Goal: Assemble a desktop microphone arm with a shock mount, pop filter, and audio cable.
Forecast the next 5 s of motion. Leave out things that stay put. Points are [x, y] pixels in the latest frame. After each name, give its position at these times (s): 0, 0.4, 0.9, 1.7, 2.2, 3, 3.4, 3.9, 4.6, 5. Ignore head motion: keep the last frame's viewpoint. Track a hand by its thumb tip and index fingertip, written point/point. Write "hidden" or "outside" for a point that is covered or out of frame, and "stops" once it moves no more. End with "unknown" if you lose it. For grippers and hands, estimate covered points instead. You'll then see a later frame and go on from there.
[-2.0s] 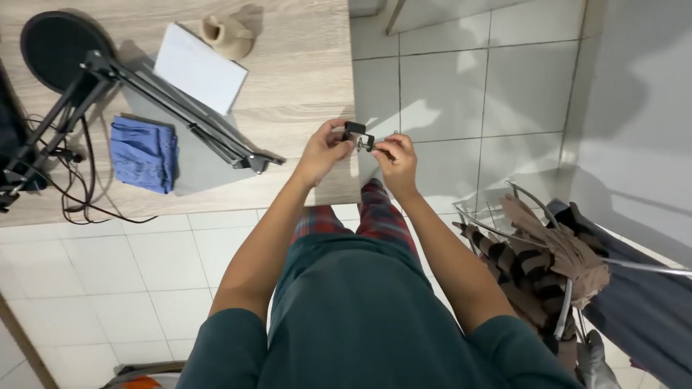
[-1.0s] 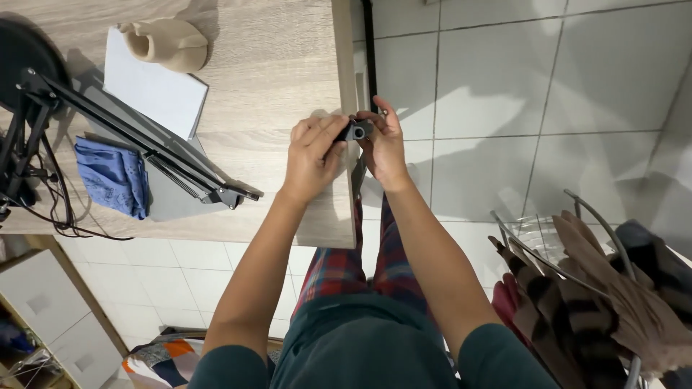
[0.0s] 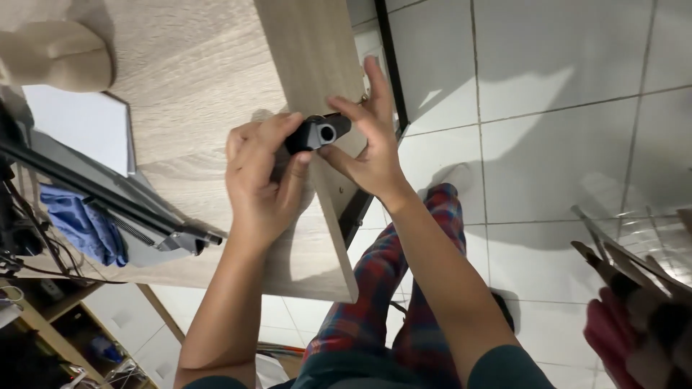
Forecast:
black metal desk clamp: [318, 133] [319, 139] [324, 142] [328, 149] [332, 147] [336, 144] [333, 149] [330, 145] [333, 147] [335, 148]
left hand: [313, 153]/[297, 119] [315, 158]/[300, 128] [313, 160]/[301, 130] [310, 164]/[301, 137] [320, 164]/[306, 135] [315, 162]/[304, 134] [308, 164]/[301, 138] [311, 158]/[302, 134] stops
right hand: [320, 146]/[329, 101] [321, 142]/[324, 117] [323, 159]/[324, 111] [320, 163]/[321, 130] [359, 137]/[393, 81] [351, 141]/[330, 107] [353, 114]/[344, 100] [362, 134]/[370, 142] [362, 116]/[346, 98] [358, 126]/[362, 93]

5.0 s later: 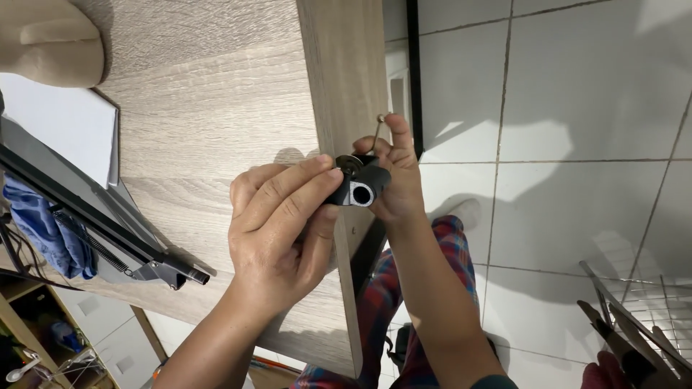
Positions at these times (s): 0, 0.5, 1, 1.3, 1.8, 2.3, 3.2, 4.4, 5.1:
black metal desk clamp: [358, 183] [365, 185] [380, 183] [370, 182] [360, 182] [362, 184] [362, 183] [371, 187] [369, 190]
left hand: [334, 199]/[335, 173] [333, 204]/[337, 175] [338, 208]/[341, 179] [340, 209]/[339, 177] [338, 201]/[337, 173] [346, 202]/[346, 174] [345, 203]/[344, 180] [352, 204]/[351, 181] [351, 207]/[348, 186]
right hand: [381, 155]/[388, 119] [377, 143]/[356, 136] [403, 149]/[371, 146] [395, 155]/[398, 128] [409, 140]/[372, 118] [374, 149]/[386, 156] [383, 152]/[369, 141] [384, 156]/[370, 123] [394, 169]/[394, 166]

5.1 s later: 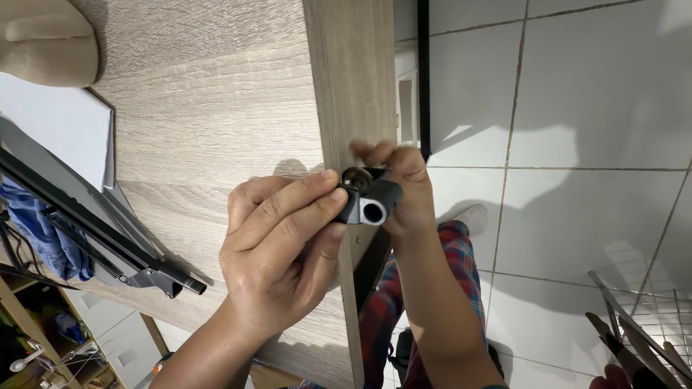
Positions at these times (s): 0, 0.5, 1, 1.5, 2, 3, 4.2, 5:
black metal desk clamp: [365, 198] [365, 198] [363, 195] [361, 191] [365, 198] [356, 184] [348, 198] [350, 187]
left hand: [344, 217]/[340, 195] [348, 217]/[342, 197] [342, 216]/[338, 194] [342, 215]/[335, 193] [345, 221]/[341, 199] [338, 203]/[332, 181] [321, 211]/[314, 194] [340, 209]/[334, 183]
right hand: [394, 174]/[395, 171] [392, 157]/[391, 133] [422, 161]/[398, 165] [381, 158]/[390, 171] [390, 164]/[408, 122] [365, 167]/[378, 140] [355, 178]/[352, 155] [386, 167]/[377, 150]

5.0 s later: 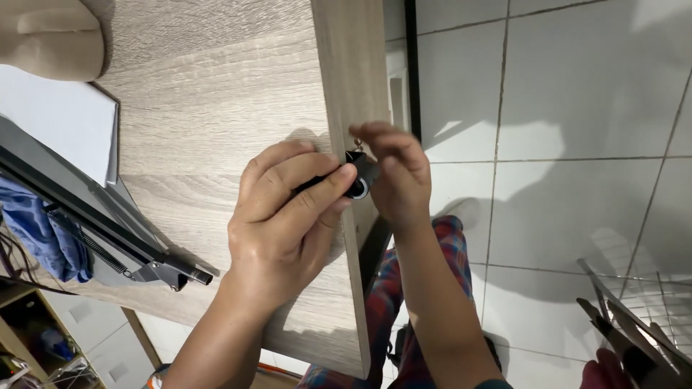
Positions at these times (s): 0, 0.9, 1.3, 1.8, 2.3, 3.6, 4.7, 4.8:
black metal desk clamp: [358, 178] [377, 184] stops
left hand: [353, 196]/[351, 170] [355, 201]/[359, 177] [359, 201]/[360, 176] [353, 202]/[358, 178] [345, 201]/[358, 179] [333, 199]/[337, 169] [353, 205]/[352, 172] [353, 204]/[352, 172]
right hand: [387, 162]/[378, 146] [359, 169]/[361, 130] [354, 165]/[345, 138] [409, 161]/[368, 149] [372, 144]/[354, 139] [359, 115]/[350, 100] [361, 158]/[361, 138] [356, 158]/[352, 152]

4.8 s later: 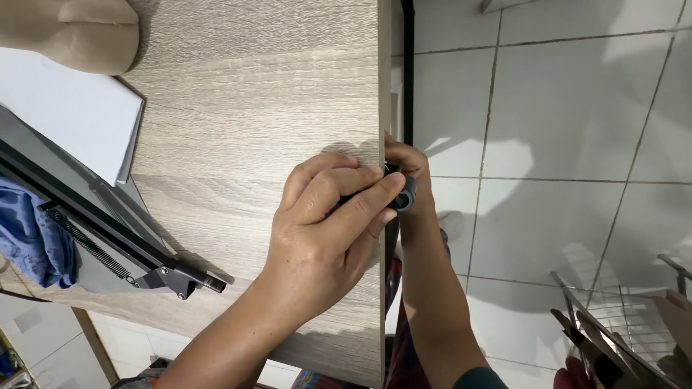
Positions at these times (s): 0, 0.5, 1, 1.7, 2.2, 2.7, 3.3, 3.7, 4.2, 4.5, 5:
left hand: [393, 210]/[399, 179] [395, 206]/[400, 177] [395, 209]/[403, 181] [396, 210]/[400, 181] [385, 207]/[397, 183] [384, 210]/[396, 186] [386, 206]/[396, 183] [389, 205]/[399, 180] [387, 205]/[395, 183] [378, 205]/[390, 178] [387, 207]/[395, 182]
right hand: [373, 166]/[368, 160] [421, 157]/[382, 150] [384, 130]/[361, 126] [372, 170]/[376, 141] [375, 174]/[383, 151] [411, 136]/[375, 167] [407, 138]/[387, 125] [409, 142]/[385, 141] [378, 137]/[364, 136] [379, 191]/[380, 140] [374, 165]/[369, 145]

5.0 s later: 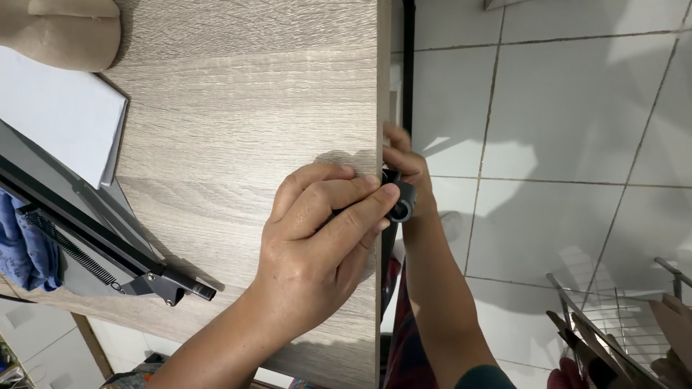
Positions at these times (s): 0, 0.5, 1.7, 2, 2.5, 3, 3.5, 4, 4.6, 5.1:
black metal desk clamp: [397, 201] [402, 199] [411, 187] [417, 196] [405, 195] [401, 192] [401, 188] [408, 189] [415, 197] [409, 192]
left hand: [385, 216]/[394, 190] [390, 217]/[394, 191] [384, 213]/[392, 186] [384, 222]/[397, 201] [376, 219]/[392, 192] [370, 206]/[380, 166] [391, 207]/[386, 165] [398, 206]/[395, 164] [404, 219]/[400, 177] [394, 211]/[393, 169]
right hand: [372, 165]/[367, 144] [374, 162]/[373, 163] [419, 136]/[395, 131] [408, 116]/[382, 121] [371, 142]/[359, 141] [391, 167]/[408, 133] [397, 130]/[371, 132] [378, 140]/[400, 116] [395, 173]/[385, 151] [436, 165]/[391, 149]

